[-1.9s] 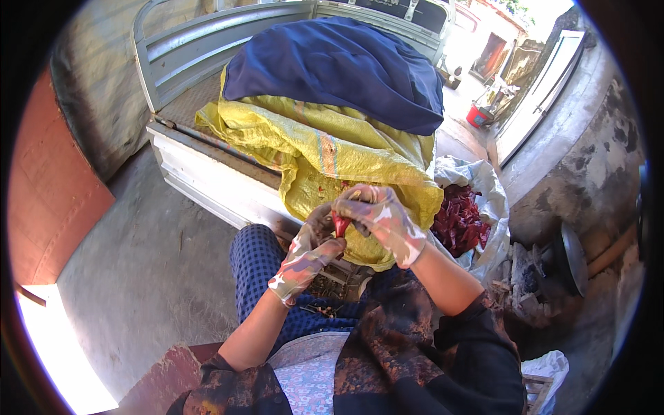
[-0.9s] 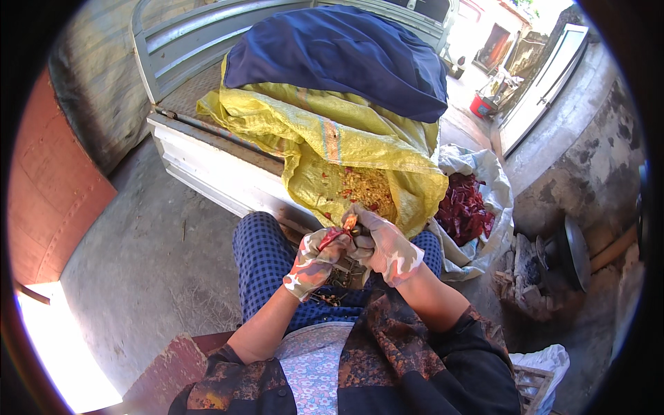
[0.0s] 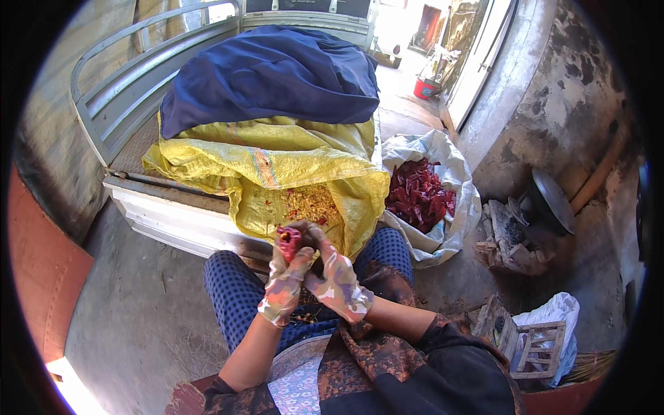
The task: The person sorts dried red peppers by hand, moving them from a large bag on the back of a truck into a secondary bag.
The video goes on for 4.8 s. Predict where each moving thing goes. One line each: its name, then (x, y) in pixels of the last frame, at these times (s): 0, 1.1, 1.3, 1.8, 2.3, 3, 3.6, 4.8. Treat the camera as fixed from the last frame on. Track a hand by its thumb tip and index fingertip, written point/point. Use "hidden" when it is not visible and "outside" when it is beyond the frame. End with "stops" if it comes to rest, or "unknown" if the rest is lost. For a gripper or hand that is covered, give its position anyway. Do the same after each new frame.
yellow woven sack: (285, 176) (275, 176) (274, 167) (272, 162) (268, 162) (263, 164) (265, 166) (275, 163)
left hand: (305, 254)/(300, 229) (300, 252)/(299, 220) (290, 240)/(296, 223) (292, 237)/(295, 218) (270, 221)/(271, 217) (275, 229)/(283, 228) (282, 231)/(285, 222) (283, 237)/(285, 227)
right hand: (300, 271)/(307, 225) (307, 141)/(309, 130) (317, 123)/(317, 107) (305, 127)/(305, 113) (275, 135)/(278, 115) (271, 143)/(274, 125) (297, 127)/(299, 113) (342, 115)/(341, 108)

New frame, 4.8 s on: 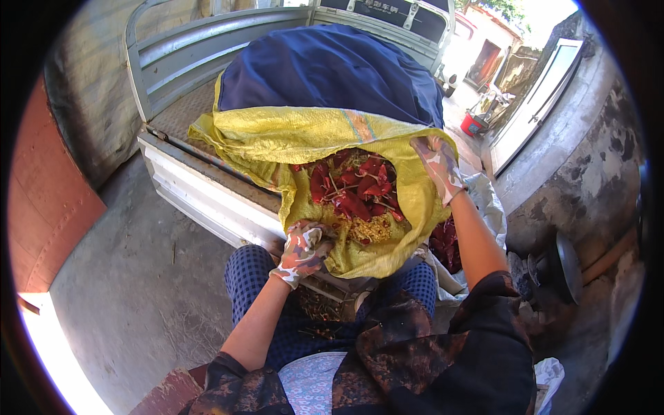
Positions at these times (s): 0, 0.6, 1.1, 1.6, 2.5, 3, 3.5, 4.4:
yellow woven sack: (334, 171) (331, 183) (332, 182) (335, 190) stops
dried red pepper: hidden hidden hidden (350, 249) (350, 262) (351, 257) (345, 258) (333, 251)
left hand: (324, 248)/(328, 239) (329, 252)/(332, 247) (342, 261)/(345, 257) (356, 260)/(357, 255) (351, 271)/(351, 268) (351, 263)/(355, 256) (345, 270)/(351, 273) (332, 258)/(339, 260)
right hand: (412, 142)/(410, 135) (377, 171)/(371, 169) (380, 185)/(377, 180) (358, 245)/(356, 241) (364, 248)/(364, 260) (363, 246)/(360, 243) (357, 253)/(362, 258) (378, 254)/(367, 260)

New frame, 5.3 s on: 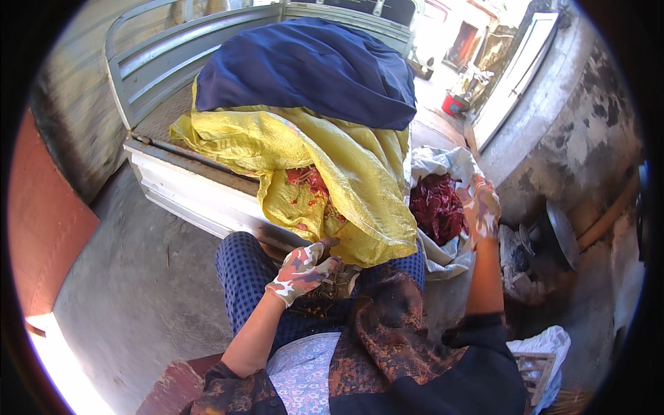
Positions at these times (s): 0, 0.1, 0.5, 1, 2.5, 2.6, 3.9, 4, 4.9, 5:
dried red pepper: hidden hidden hidden hidden (330, 208) (330, 208) (331, 227) (331, 236) (314, 239) (320, 241)
left hand: (334, 261)/(331, 243) (332, 260)/(331, 242) (325, 251)/(325, 223) (323, 249)/(315, 222) (336, 224)/(339, 213) (336, 224)/(338, 215) (316, 225)/(321, 227) (315, 228)/(319, 226) (301, 228)/(307, 223) (306, 230)/(313, 225)
right hand: (460, 194)/(472, 185) (412, 211)/(419, 203) (372, 175)/(371, 157) (363, 177)/(363, 171) (342, 213)/(339, 208) (343, 213)/(339, 208) (343, 227)/(336, 220) (342, 228)/(337, 220) (345, 223)/(344, 216) (345, 224)/(346, 217)

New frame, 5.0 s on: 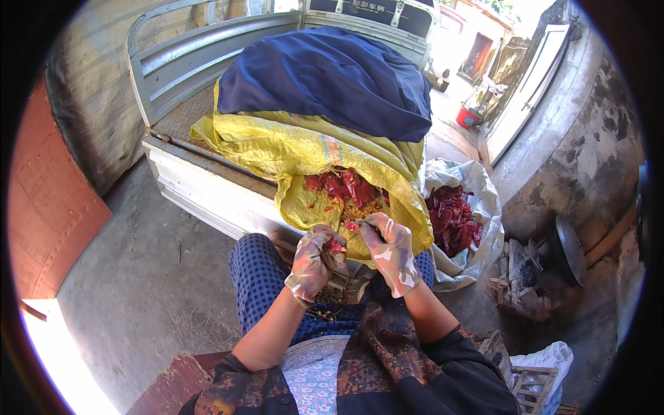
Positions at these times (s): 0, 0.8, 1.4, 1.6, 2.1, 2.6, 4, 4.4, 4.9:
dried red pepper: (336, 246) (342, 251) (336, 251) (333, 251) (330, 255) (309, 243) (328, 243) hidden hidden
left hand: (323, 235)/(330, 231) (338, 229)/(345, 233) (327, 231)/(330, 236) (329, 231)/(332, 237) (328, 233)/(329, 238) (299, 222)/(304, 227) (316, 233)/(325, 231) (327, 247)/(335, 242) (339, 249)/(356, 247)
right hand: (361, 230)/(362, 224) (357, 238)/(362, 234) (351, 235)/(348, 236) (353, 233)/(350, 232) (357, 231)/(352, 236) (356, 269)/(352, 264) (346, 268)/(350, 238) (335, 258)/(330, 235) (448, 195)/(447, 190)

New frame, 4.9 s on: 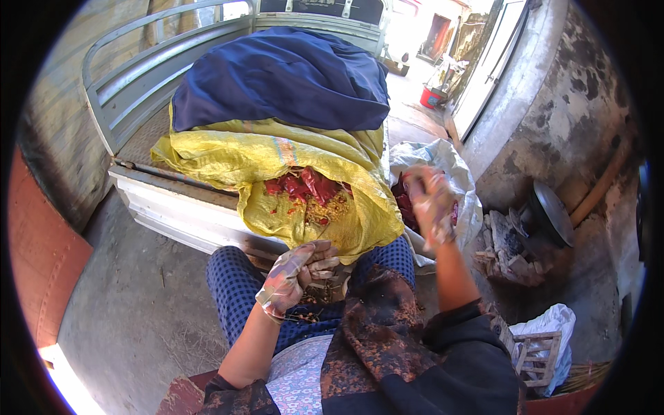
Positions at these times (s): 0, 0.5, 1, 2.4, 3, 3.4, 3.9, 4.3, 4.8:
bunch of dried red peppers: hidden hidden hidden (294, 259) (288, 251) (290, 237) (292, 245) (293, 248) (298, 252)
left hand: (308, 249)/(326, 245) (307, 248)/(322, 242) (305, 247)/(318, 241) (284, 229)/(294, 224) (282, 224)/(288, 219) (282, 225)/(289, 219) (304, 242)/(304, 238) (310, 250)/(310, 237) (310, 253)/(311, 251)
right hand: (414, 179)/(412, 174) (333, 201)/(344, 186) (344, 182)/(350, 174) (326, 199)/(332, 196) (298, 219)/(308, 208) (300, 226)/(297, 227) (311, 242)/(310, 229) (307, 242)/(301, 234) (310, 242)/(306, 237)

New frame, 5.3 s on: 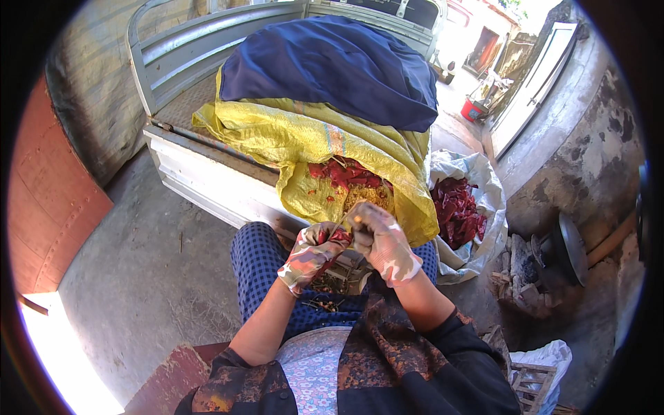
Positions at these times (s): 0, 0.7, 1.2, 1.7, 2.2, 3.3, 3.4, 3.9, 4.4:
bunch of dried red peppers: (335, 240) (322, 242) (314, 240) (321, 244) (327, 240) (328, 243) (328, 243) (329, 249) (328, 254)
large dried red pepper: hidden hidden hidden (362, 178) (358, 203) stops
left hand: (343, 245)/(346, 241) (327, 254)/(334, 226) (323, 245)/(327, 223) (327, 231)/(331, 225) (332, 221)/(341, 211) (329, 231)/(335, 221) (328, 232)/(333, 222) (336, 251)/(342, 236) (342, 253)/(346, 244)
right hand: (363, 210)/(359, 218) (368, 213)/(368, 211) (360, 181)/(354, 174) (392, 168)/(390, 164) (387, 179)/(382, 172) (349, 262)/(341, 242) (351, 258)/(344, 236) (355, 232)/(348, 225) (355, 241)/(353, 237)

